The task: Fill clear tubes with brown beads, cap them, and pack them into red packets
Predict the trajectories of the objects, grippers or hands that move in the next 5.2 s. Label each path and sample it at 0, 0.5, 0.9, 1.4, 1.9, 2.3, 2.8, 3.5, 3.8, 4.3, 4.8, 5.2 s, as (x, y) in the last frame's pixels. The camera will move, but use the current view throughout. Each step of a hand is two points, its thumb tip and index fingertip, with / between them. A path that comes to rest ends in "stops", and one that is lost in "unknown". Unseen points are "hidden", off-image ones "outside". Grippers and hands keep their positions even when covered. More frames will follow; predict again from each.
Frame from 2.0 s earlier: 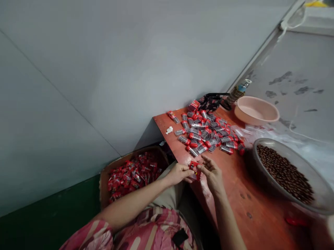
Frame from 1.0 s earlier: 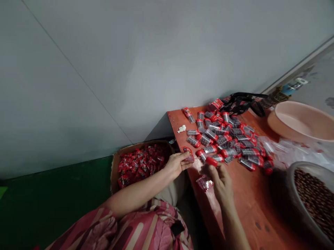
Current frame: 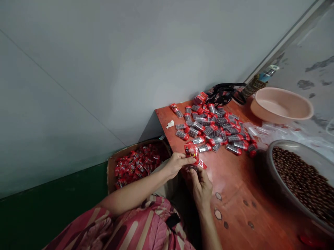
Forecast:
red printed packet sleeve: (192, 153) (192, 156) (193, 157) (198, 156) (198, 157) (198, 158) (195, 157) (192, 156) (193, 160) (190, 160) (184, 159) (185, 161)
red-capped clear tube of beads: (193, 165) (192, 167) (191, 167) (194, 166) (195, 166) (194, 167) (193, 167) (192, 166) (193, 166) (191, 165) (184, 164) (185, 165)
left hand: (195, 160)/(194, 164) (195, 162)/(193, 168) (194, 163)/(192, 170) (192, 160)/(193, 168) (190, 161)/(192, 162) (189, 160)/(191, 164) (193, 160)/(193, 165) (192, 161)/(193, 167) (194, 166)/(194, 171) (192, 166)/(191, 171) (185, 164)/(185, 167) (185, 165)/(185, 172)
right hand: (193, 172)/(192, 168) (193, 171)/(191, 170) (192, 171)/(193, 169) (194, 173)/(196, 170) (195, 174)/(197, 172) (192, 175)/(196, 173) (193, 175)/(196, 172) (194, 174)/(195, 172) (194, 175)/(196, 171) (192, 173)/(197, 172) (186, 171)/(190, 170) (187, 170)/(190, 173)

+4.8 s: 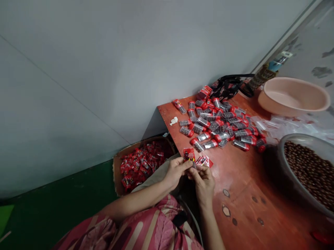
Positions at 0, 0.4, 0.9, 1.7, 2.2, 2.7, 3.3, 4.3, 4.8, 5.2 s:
red printed packet sleeve: (189, 156) (190, 158) (164, 158) hidden hidden hidden hidden hidden hidden hidden
red-capped clear tube of beads: (190, 161) (192, 162) (164, 158) hidden hidden hidden hidden hidden hidden hidden
red printed packet sleeve: hidden hidden (204, 163) (211, 166) (210, 162) (200, 163) (189, 163) (194, 167) (197, 166) (193, 163)
red-capped clear tube of beads: (210, 144) (210, 144) (210, 144) (210, 144) (210, 144) (210, 144) (211, 144) (207, 158) (209, 161) (214, 162)
left hand: (192, 162)/(191, 165) (191, 163)/(192, 170) (166, 153)/(161, 145) (206, 169)/(208, 163) (175, 120)/(176, 119) (199, 163)/(198, 167) (190, 162)/(189, 167) (199, 165)/(194, 173) (200, 166)/(195, 173) (197, 161)/(194, 166)
right hand: (192, 169)/(197, 168) (193, 168)/(196, 170) (202, 168)/(203, 165) (214, 167)/(217, 161) (211, 164)/(215, 159) (205, 163)/(206, 156) (206, 142)/(209, 140) (201, 159)/(205, 155) (202, 162)/(205, 157) (213, 162)/(209, 163)

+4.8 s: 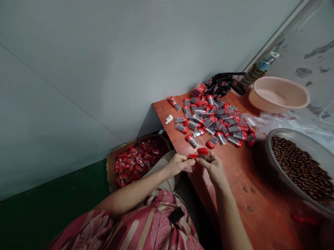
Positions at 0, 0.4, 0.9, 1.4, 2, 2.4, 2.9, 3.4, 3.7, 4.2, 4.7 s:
red printed packet sleeve: (192, 161) (188, 159) (192, 163) (194, 162) (188, 166) (185, 159) (192, 157) (195, 158) (198, 158) (200, 159) (202, 160)
red-capped clear tube of beads: (204, 156) (208, 157) (206, 161) (206, 162) (201, 164) (202, 175) (199, 175) (201, 175) (202, 173) (202, 170) (203, 166)
left hand: (195, 161)/(191, 168) (192, 156)/(189, 162) (195, 165)/(194, 170) (165, 165)/(161, 168) (190, 166)/(191, 170) (187, 157)/(187, 160) (192, 157)/(192, 159) (196, 158)/(196, 161) (198, 159)/(199, 163) (205, 167)/(203, 170) (207, 168)/(205, 174)
right hand: (197, 158)/(200, 152) (208, 157)/(204, 158) (199, 162)/(202, 162) (197, 162)/(201, 160) (194, 165)/(197, 162) (201, 178)/(200, 174) (199, 178)/(204, 172) (201, 178)/(205, 172) (201, 176)/(205, 172) (202, 177)/(207, 173) (205, 173)/(205, 172)

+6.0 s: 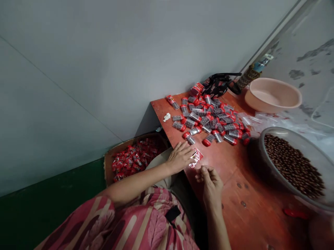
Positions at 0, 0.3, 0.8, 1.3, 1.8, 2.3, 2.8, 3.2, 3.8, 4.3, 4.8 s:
red printed packet sleeve: (195, 158) (196, 158) (195, 157) (187, 151) (191, 147) (194, 148) (197, 148) (197, 150) (192, 152) (184, 152) hidden
red-capped clear tube of beads: (208, 140) (208, 140) (208, 140) (209, 140) (197, 161) (197, 161) (197, 157) (197, 156) (193, 156) (185, 155) hidden
left hand: (196, 162)/(199, 153) (196, 158)/(200, 156) (196, 155)/(196, 156) (189, 147)/(187, 151) (189, 142)/(188, 144) (195, 152)/(196, 154) (197, 156)/(198, 160) (198, 158)/(198, 161) (195, 159)/(195, 162) (182, 157)/(184, 159) (194, 161)/(196, 153)
right hand: (203, 168)/(202, 169) (206, 166)/(204, 167) (202, 155)/(203, 149) (213, 142)/(208, 137) (195, 165)/(194, 163) (194, 165)/(194, 164) (196, 163)/(195, 164) (197, 164)/(197, 163) (196, 165)/(197, 164) (190, 165)/(193, 162) (200, 165)/(199, 163)

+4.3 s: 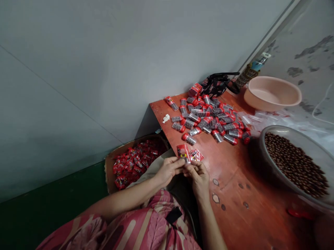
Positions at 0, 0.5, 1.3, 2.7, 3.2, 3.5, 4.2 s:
red printed packet sleeve: (196, 156) (196, 159) (190, 157) (187, 146) (189, 145) stops
red-capped clear tube of beads: (189, 139) (189, 139) (189, 139) (190, 159) stops
left hand: (181, 159)/(183, 161) (193, 162)/(196, 154) (191, 157)/(190, 162) (190, 151)/(190, 153) (192, 152)/(192, 156) (192, 152)/(191, 155) (193, 155)/(192, 160)
right hand: (190, 166)/(193, 163) (200, 166)/(199, 164) (194, 152)/(195, 147) (192, 165)/(193, 161) stops

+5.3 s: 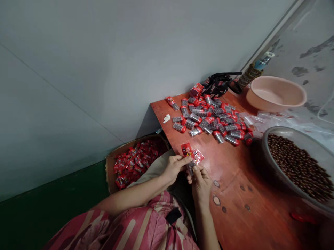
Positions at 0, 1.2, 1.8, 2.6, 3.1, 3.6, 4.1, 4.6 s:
red printed packet sleeve: hidden hidden hidden (193, 159) (198, 158) (195, 158) (183, 147) (190, 148)
red-capped clear tube of beads: (219, 137) (219, 137) (219, 137) (219, 137) (219, 137) (219, 137) (209, 155) (196, 163)
left hand: (191, 158)/(190, 164) (192, 162)/(192, 170) (189, 160)/(189, 167) (182, 162)/(184, 156) (197, 161)/(201, 158) (195, 156)/(192, 161) (184, 145)/(183, 148) (190, 146)/(188, 148)
right hand: (195, 167)/(193, 167) (194, 168)/(193, 167) (194, 169)/(193, 166) (202, 168)/(201, 167) (206, 163)/(207, 159) (210, 144)/(212, 141) (212, 160)/(207, 163) (197, 172)/(195, 170)

